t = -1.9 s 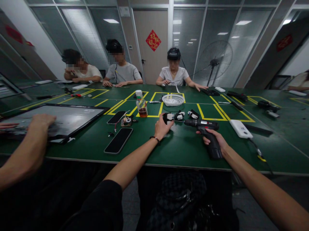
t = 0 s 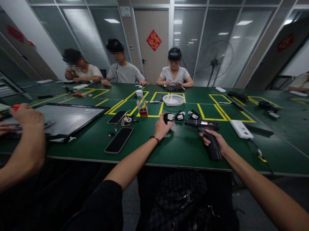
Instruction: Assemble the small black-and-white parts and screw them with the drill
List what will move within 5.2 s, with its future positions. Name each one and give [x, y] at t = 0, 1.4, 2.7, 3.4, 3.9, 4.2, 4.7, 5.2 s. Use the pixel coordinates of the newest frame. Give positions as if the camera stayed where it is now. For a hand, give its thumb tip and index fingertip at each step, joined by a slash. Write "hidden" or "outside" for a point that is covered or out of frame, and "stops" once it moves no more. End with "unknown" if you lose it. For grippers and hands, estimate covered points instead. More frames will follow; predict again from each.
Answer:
black cordless drill: [208, 132] [209, 131] [210, 130] [217, 130] stops
left hand: [173, 122]/[166, 114] [171, 126]/[167, 115] [168, 124]/[166, 116] [165, 116]/[166, 117] [166, 117]/[165, 116] [167, 118]/[165, 116] [169, 119]/[167, 117] [172, 122]/[170, 117]
right hand: [207, 131]/[203, 134] [209, 129]/[203, 132] [209, 129]/[204, 131] [216, 127]/[224, 131] [174, 131]/[172, 126] [172, 127]/[173, 127] [176, 120]/[176, 122] [177, 121]/[178, 119]

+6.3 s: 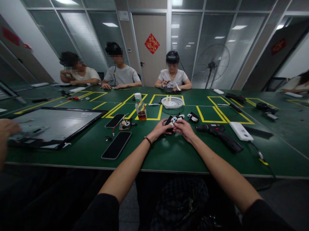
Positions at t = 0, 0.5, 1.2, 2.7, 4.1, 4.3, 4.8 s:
left hand: [174, 126]/[170, 119] [173, 127]/[170, 117] [174, 127]/[170, 117] [174, 128]/[172, 119] [169, 121]/[170, 121] stops
right hand: [176, 124]/[177, 123] [176, 125]/[177, 124] [176, 124]/[178, 123] [176, 126]/[177, 125] [173, 130]/[173, 131] stops

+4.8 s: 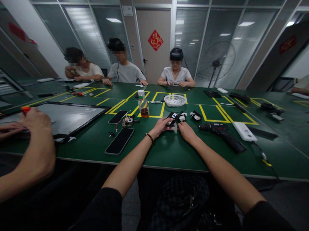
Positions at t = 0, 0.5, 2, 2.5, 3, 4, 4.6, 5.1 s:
left hand: [173, 119]/[174, 120] [173, 120]/[174, 119] [173, 120]/[174, 119] [176, 124]/[174, 117] [177, 125]/[176, 119] [177, 126]/[174, 118] [178, 127]/[174, 117] [179, 125]/[177, 118]
right hand: [178, 128]/[178, 128] [182, 129]/[180, 129] [180, 128]/[180, 128] [183, 118]/[181, 116] [180, 120]/[178, 119] [178, 124]/[177, 124] [178, 125]/[180, 123] [179, 123]/[182, 119]

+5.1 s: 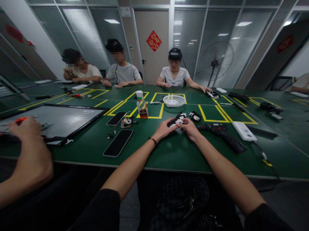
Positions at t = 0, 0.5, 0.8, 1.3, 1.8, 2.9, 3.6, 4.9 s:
black-and-white plastic assembly: [175, 121] [175, 121] [176, 122] [175, 123] [174, 124] [175, 125] [174, 124] [168, 117]
left hand: [179, 126]/[176, 119] [175, 121]/[176, 118] [174, 119]/[177, 119] [173, 120]/[176, 122] [173, 120]/[176, 122] [173, 119]/[177, 123] [175, 121]/[176, 122] [171, 117]/[164, 110]
right hand: [178, 124]/[182, 120] [179, 121]/[180, 118] [180, 122]/[181, 119] [179, 122]/[180, 120] [178, 122]/[180, 122] [178, 123]/[180, 125] [178, 124]/[178, 122] [204, 114]/[206, 112]

